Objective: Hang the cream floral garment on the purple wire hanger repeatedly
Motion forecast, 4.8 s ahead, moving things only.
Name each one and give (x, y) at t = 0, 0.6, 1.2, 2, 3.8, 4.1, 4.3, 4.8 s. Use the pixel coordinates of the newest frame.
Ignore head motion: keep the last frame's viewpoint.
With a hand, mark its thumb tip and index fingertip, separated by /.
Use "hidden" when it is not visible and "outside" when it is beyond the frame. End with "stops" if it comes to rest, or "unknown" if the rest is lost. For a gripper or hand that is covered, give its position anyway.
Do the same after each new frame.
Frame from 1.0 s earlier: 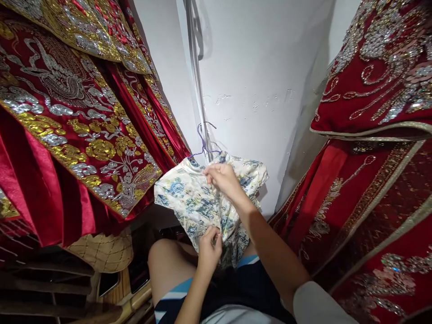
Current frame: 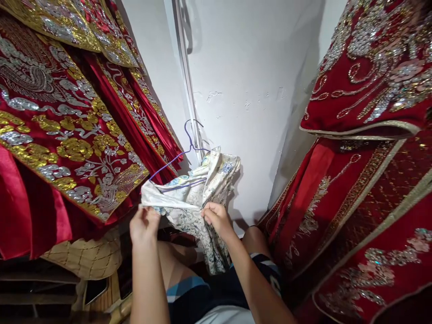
cream floral garment: (199, 205) (216, 215) (210, 248) (199, 223) (210, 198) (187, 244) (155, 268) (207, 207)
purple wire hanger: (189, 155) (189, 155) (189, 155) (189, 155) (184, 145) (135, 173) (147, 198) (212, 148)
left hand: (151, 198)/(149, 209) (174, 207)/(175, 209) (202, 218)/(206, 208) (159, 222)/(163, 216) (177, 157)/(170, 162) (149, 154)/(157, 175) (178, 161)/(178, 185) (166, 189)/(186, 194)
right hand: (205, 212)/(205, 217) (230, 215)/(235, 222) (209, 223)/(212, 222) (222, 185)/(224, 187) (247, 143)/(237, 146) (218, 209)/(199, 208) (214, 190)/(211, 188) (265, 164)/(263, 167)

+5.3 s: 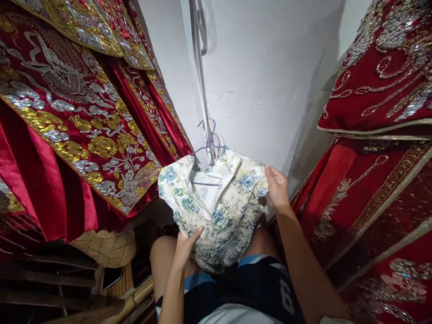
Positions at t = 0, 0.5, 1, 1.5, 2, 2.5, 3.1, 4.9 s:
cream floral garment: (215, 212) (213, 213) (210, 214) (205, 210) (204, 209) (208, 205) (223, 209) (230, 249)
left hand: (202, 226)/(196, 216) (213, 237)/(207, 220) (214, 236)/(205, 222) (209, 235)/(202, 220) (211, 233)/(203, 220) (218, 227)/(219, 229) (216, 196)/(217, 188) (229, 219)/(231, 218)
right hand: (265, 168)/(260, 173) (272, 165)/(266, 167) (259, 201)/(255, 209) (222, 218)/(224, 234) (219, 220)/(223, 230) (219, 223)/(214, 231) (218, 169)/(214, 175) (224, 215)/(223, 225)

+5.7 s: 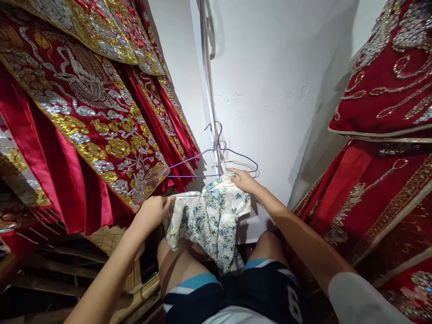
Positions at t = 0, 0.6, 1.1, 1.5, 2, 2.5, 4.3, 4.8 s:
cream floral garment: (213, 221) (226, 219) (219, 220) (216, 218) (221, 221) (221, 221) hidden (205, 221)
purple wire hanger: (215, 162) (215, 162) (215, 162) (215, 162) (230, 166) (225, 165) hidden hidden
left hand: (175, 198)/(166, 213) (177, 193)/(172, 209) (177, 186)/(178, 185) (179, 177)/(183, 174) (187, 173)/(193, 168) (194, 170)/(192, 175) unknown
right hand: (230, 178)/(224, 174) (247, 178)/(251, 186) (244, 181)/(250, 190) (244, 184)/(253, 193) (241, 187)/(251, 196) (262, 189)/(269, 161) (244, 226)/(223, 212) (244, 213)/(233, 221)

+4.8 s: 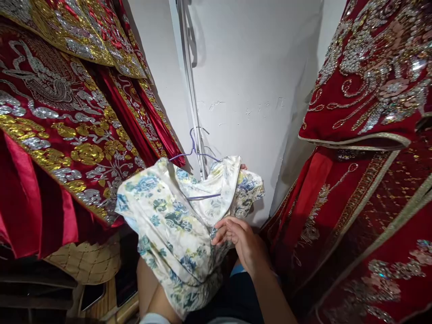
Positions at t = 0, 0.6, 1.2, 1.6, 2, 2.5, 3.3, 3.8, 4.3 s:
cream floral garment: (186, 229) (192, 219) (197, 210) (203, 211) (207, 215) (196, 212) (220, 222) (209, 244) (204, 229)
right hand: (225, 219)/(214, 228) (206, 230)/(212, 234) (208, 236)/(208, 243) (206, 191)/(203, 194) (202, 174)/(201, 179) (202, 199)/(204, 204) (226, 217)/(231, 223) (204, 230)/(201, 222) (213, 179)/(216, 183)

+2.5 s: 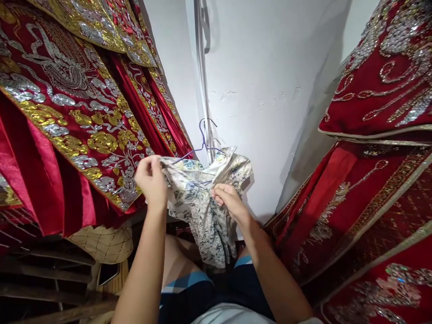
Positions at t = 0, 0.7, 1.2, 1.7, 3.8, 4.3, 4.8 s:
cream floral garment: (206, 202) (228, 214) (218, 235) (212, 220) (213, 196) (155, 260) (210, 197)
purple wire hanger: (204, 151) (204, 151) (204, 151) (204, 151) (192, 139) (205, 139) (217, 139)
left hand: (158, 159)/(161, 160) (198, 204)/(199, 208) (214, 216)/(215, 209) unknown
right hand: (212, 190)/(214, 196) (235, 209)/(239, 215) (214, 220)/(210, 213) (222, 172)/(225, 175) (258, 151)/(246, 151) (233, 194)/(227, 198) (269, 159)/(266, 160)

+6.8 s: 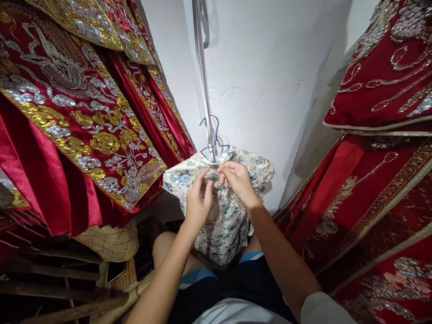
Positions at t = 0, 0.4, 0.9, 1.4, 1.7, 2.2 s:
cream floral garment: (219, 207) (213, 197) (229, 207) (227, 241) (231, 227) (205, 209)
left hand: (214, 185)/(215, 175) (164, 158)/(166, 158) (201, 208)/(201, 209) (228, 204)/(228, 204) (224, 234)/(219, 241) (167, 196)/(169, 199)
right hand: (220, 168)/(218, 172) (219, 191)/(223, 199) (224, 227)/(228, 237) (227, 214)/(221, 222) (236, 184)/(237, 184) (225, 172)/(229, 178)

